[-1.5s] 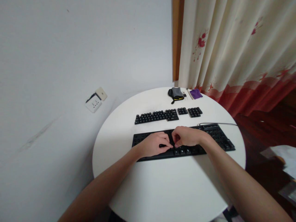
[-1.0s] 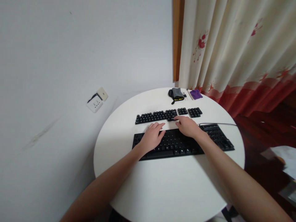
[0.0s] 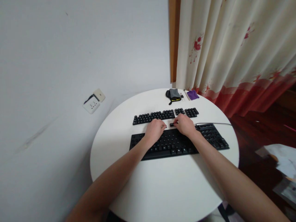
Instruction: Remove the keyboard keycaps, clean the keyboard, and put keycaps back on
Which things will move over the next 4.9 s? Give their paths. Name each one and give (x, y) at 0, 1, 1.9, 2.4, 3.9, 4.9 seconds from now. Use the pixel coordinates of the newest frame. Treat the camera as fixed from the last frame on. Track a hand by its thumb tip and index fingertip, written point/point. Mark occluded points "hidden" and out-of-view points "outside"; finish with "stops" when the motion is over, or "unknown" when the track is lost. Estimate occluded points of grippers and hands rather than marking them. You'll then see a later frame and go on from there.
black keycap: (172, 125) (178, 145) stops
wide black keycap: hidden (172, 118) (172, 119) (181, 128) (183, 145) (182, 146)
left hand: (166, 126)/(166, 127) (178, 145)/(179, 146) (178, 148)/(179, 150) stops
right hand: (175, 124)/(174, 124) (174, 120)/(173, 117) (174, 120)/(172, 118) (186, 130)/(181, 129) (189, 149)/(183, 144) (188, 150)/(184, 146)

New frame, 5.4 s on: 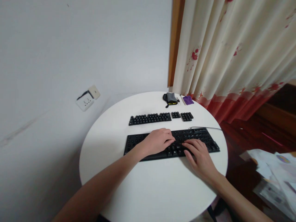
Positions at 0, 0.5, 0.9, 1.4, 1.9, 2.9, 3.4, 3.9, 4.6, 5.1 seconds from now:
black keycap: hidden hidden hidden (187, 119) (187, 121) (204, 127) (207, 142) (207, 143) hidden hidden
black keycap: hidden hidden hidden hidden (185, 119) (192, 121) (203, 142) (204, 144) hidden hidden
left hand: (174, 141)/(175, 143) (172, 145)/(178, 149) (176, 131)/(180, 129) (184, 120)/(185, 119) (184, 120)/(185, 122) (193, 124)/(194, 121) (204, 143)/(204, 141) (206, 145)/(204, 146) (207, 148)/(205, 144) (209, 151)/(208, 143)
right hand: (186, 151)/(182, 145) (184, 151)/(180, 147) (199, 136)/(193, 132) (190, 120)/(187, 119) (188, 122)/(187, 124) (207, 128)/(205, 127) (208, 142)/(205, 142) (208, 144)/(205, 146) (210, 136)/(205, 135) (192, 120)/(189, 119)

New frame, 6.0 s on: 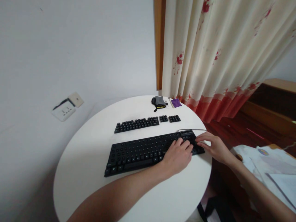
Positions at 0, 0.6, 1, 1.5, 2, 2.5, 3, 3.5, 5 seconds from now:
left hand: (193, 154)/(193, 147) (193, 154)/(193, 147) (193, 154)/(193, 147) (192, 154)/(193, 147) (177, 143)/(179, 136) (110, 152)/(110, 152) (115, 139)/(113, 145) (106, 127)/(110, 127) (114, 131)/(116, 131)
right hand: (197, 143)/(196, 142) (197, 145)/(195, 147) (198, 146)/(195, 147) (199, 148)/(197, 150) (201, 151)/(198, 142) (185, 156)/(188, 142) (188, 142)/(193, 134) (136, 142)/(134, 140) (120, 167)/(120, 168)

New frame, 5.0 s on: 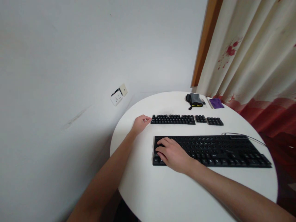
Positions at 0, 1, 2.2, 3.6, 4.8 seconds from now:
wide black keycap: (152, 122) (152, 125) (151, 127) (159, 149) (159, 150)
black keycap: hidden (156, 122) (157, 127) (163, 149) (163, 151)
left hand: (150, 120)/(152, 120) (153, 127)/(153, 124) (152, 129)/(153, 126) (157, 156)/(161, 149) (157, 153)/(160, 149)
right hand: (158, 153)/(157, 154) (158, 151)/(155, 151) (158, 126)/(159, 129) (164, 150)/(162, 150) (172, 151)/(163, 154)

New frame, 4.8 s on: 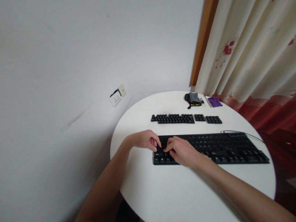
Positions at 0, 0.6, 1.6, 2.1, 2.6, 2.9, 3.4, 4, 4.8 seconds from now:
black keycap: hidden hidden hidden (161, 122) (163, 125) (160, 125) (160, 129) stops
black keycap: hidden hidden hidden hidden hidden (164, 126) (165, 127) (166, 127) (174, 128)
left hand: (157, 153)/(161, 148) (158, 156)/(160, 149) (160, 127)/(160, 129) (161, 125)/(163, 121) (161, 126)/(164, 125) (160, 126)/(162, 123) (160, 131)/(162, 128) (162, 131)/(165, 127) (162, 131)/(165, 128)
right hand: (172, 150)/(163, 153) (170, 150)/(158, 152) (170, 148)/(161, 149) (171, 148)/(164, 153) (171, 148)/(163, 151) (173, 138)/(166, 138) (165, 133)/(164, 125) (166, 131)/(166, 127) (175, 129)/(173, 131)

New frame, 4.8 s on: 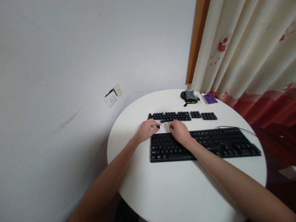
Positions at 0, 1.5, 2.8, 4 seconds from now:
black keycap: (158, 127) (168, 147) (166, 147) (165, 146)
black keycap: (170, 126) (171, 136) (168, 147) (167, 145)
left hand: (159, 129)/(161, 126) (166, 149)/(170, 149) (166, 150)/(166, 147) (165, 146)/(164, 147)
right hand: (172, 127)/(169, 129) (174, 138)/(171, 138) (170, 147)/(168, 148) (168, 146)/(167, 145)

